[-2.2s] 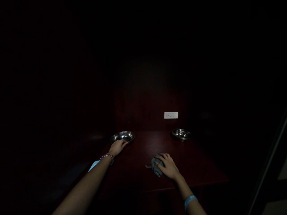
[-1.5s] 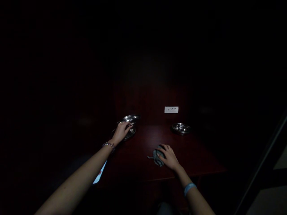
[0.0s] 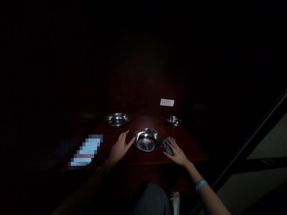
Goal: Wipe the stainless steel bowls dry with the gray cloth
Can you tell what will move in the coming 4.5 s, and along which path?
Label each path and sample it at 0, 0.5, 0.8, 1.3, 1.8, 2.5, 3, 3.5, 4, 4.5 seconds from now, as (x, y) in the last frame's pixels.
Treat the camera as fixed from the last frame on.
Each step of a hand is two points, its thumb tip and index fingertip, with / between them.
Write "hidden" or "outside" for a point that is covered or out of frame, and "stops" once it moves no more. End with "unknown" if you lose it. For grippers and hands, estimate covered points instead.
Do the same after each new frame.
stainless steel bowl: (147, 139) (148, 139) (147, 134) (147, 134) (146, 133) (149, 131) stops
gray cloth: (169, 145) (175, 135) (148, 144) (143, 146) (148, 141) (151, 138) (150, 140) (153, 138) (153, 138) (151, 140)
left hand: (134, 139)/(131, 132) (142, 139)/(142, 138) (138, 138)/(138, 132) (141, 139)/(139, 131) (140, 138)/(139, 132) (142, 137)/(139, 129) (146, 139)/(145, 136) unknown
right hand: (165, 153)/(165, 142) (175, 139)/(173, 131) (156, 150)/(147, 141) (145, 152)/(141, 142) (151, 148)/(146, 142) (152, 147)/(150, 138) (150, 148)/(147, 139) (152, 145)/(150, 140) (152, 146)/(150, 139) (150, 147)/(147, 141)

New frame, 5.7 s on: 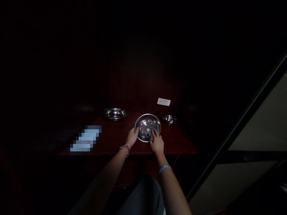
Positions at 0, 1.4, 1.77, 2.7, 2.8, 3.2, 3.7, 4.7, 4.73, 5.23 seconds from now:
left hand: (139, 128)/(140, 129) (147, 136)/(144, 134) (144, 134)/(143, 135) (140, 129)/(141, 129) (143, 131)/(141, 128) (143, 132)/(140, 127) (141, 131)/(141, 125) (143, 131)/(142, 127) (143, 131)/(142, 127) (147, 135)/(142, 126)
right hand: (151, 140)/(151, 130) (151, 136)/(152, 131) (152, 139)/(153, 131) (147, 140)/(145, 135) (147, 140)/(145, 134) (147, 140)/(145, 133) (149, 139)/(148, 133) (150, 139)/(155, 131) stops

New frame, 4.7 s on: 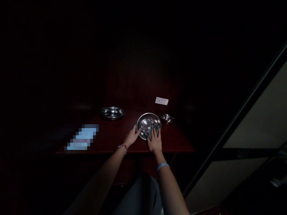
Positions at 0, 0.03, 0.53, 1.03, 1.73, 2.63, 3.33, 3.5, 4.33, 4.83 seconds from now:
gray cloth: (152, 130) (152, 130) (152, 131) (151, 131) (150, 132) stops
left hand: (141, 130)/(140, 126) (141, 130)/(140, 126) (144, 134)/(140, 125) (142, 134)/(139, 127) (141, 131)/(138, 126) (142, 131)/(138, 126) (142, 132)/(140, 131) stops
right hand: (148, 137)/(153, 130) (148, 137)/(152, 130) (147, 137)/(151, 131) (146, 137)/(150, 131) (145, 139)/(147, 132) (144, 140)/(146, 133) stops

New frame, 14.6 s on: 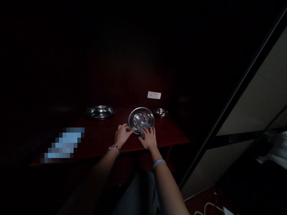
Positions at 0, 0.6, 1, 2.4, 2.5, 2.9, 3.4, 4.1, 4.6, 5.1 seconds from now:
left hand: (135, 129)/(132, 132) (135, 129)/(132, 131) (135, 129)/(132, 130) (134, 129)/(131, 130) (134, 129)/(131, 129) (134, 129)/(131, 131) (134, 129)/(132, 133) (135, 130)/(133, 136) (130, 126)/(130, 128) (133, 129)/(128, 126)

